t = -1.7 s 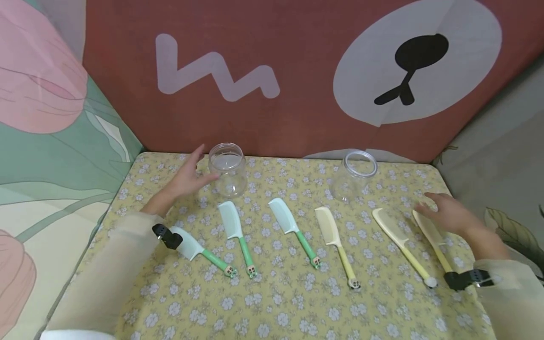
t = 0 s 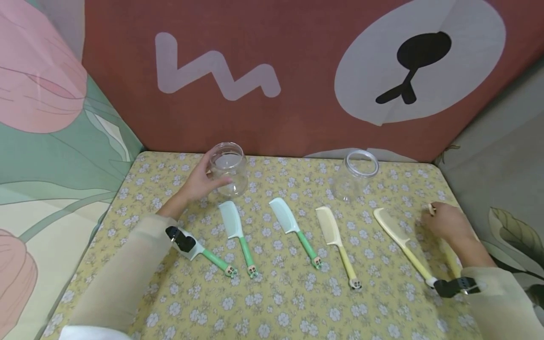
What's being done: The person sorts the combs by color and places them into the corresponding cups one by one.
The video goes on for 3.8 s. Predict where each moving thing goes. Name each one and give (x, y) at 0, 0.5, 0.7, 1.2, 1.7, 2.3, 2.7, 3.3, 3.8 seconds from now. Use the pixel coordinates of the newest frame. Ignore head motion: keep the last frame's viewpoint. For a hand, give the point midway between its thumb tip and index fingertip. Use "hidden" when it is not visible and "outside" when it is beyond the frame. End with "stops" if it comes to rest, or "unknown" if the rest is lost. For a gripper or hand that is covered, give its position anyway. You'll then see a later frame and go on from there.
pale yellow comb: (444, 245) (449, 245) (451, 243) (458, 231) (456, 218) (437, 198) (411, 183) (372, 158) (334, 143)
right hand: (432, 214) (439, 210) (446, 209) (466, 196) (470, 184) (451, 165) (425, 151) (385, 125) (343, 108)

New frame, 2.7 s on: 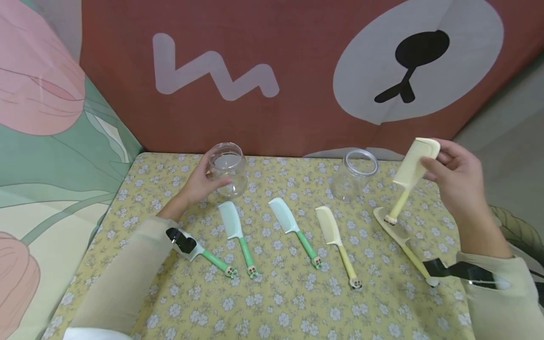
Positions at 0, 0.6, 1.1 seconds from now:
pale yellow comb: (410, 182) (370, 157) (333, 142)
right hand: (424, 150) (384, 124) (342, 107)

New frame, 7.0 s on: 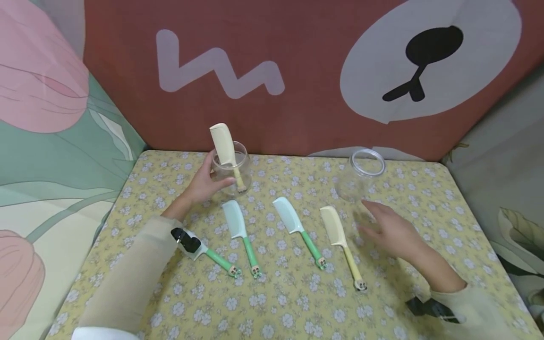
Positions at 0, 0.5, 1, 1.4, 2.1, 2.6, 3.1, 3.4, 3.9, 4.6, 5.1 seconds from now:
pale yellow comb: (409, 245) (409, 245) (399, 232) (403, 232) (418, 239) (421, 229) (413, 223) (402, 216) (372, 196) (335, 172) (315, 150)
right hand: (363, 215) (388, 221) (391, 224) (398, 217) (412, 210) (421, 199) (421, 191) (410, 186) (379, 166) (344, 142) (328, 119)

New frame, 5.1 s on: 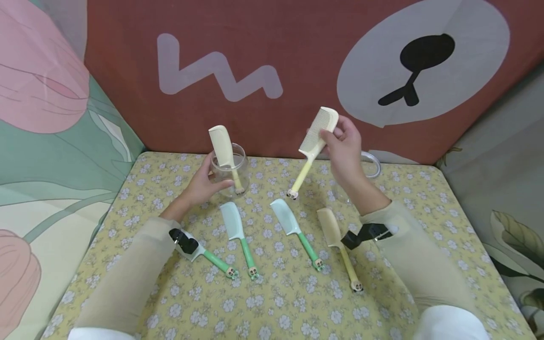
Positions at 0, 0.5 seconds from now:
pale yellow comb: (313, 152) (288, 133)
right hand: (325, 122) (301, 100)

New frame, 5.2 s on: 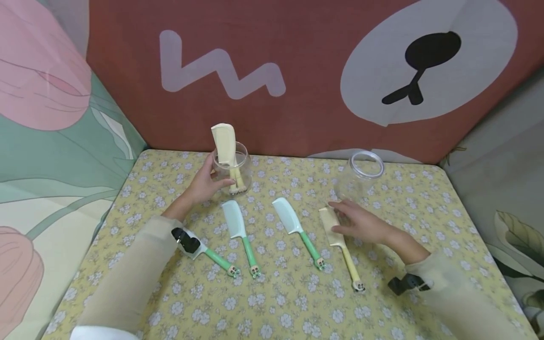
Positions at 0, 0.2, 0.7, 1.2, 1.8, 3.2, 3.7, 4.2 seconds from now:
pale yellow comb: (341, 245) (341, 245) (341, 245) (342, 243) (341, 240) (335, 193) (325, 171) (298, 143)
right hand: (331, 216) (330, 219) (329, 219) (331, 213) (328, 206) (339, 158) (331, 136) (307, 104)

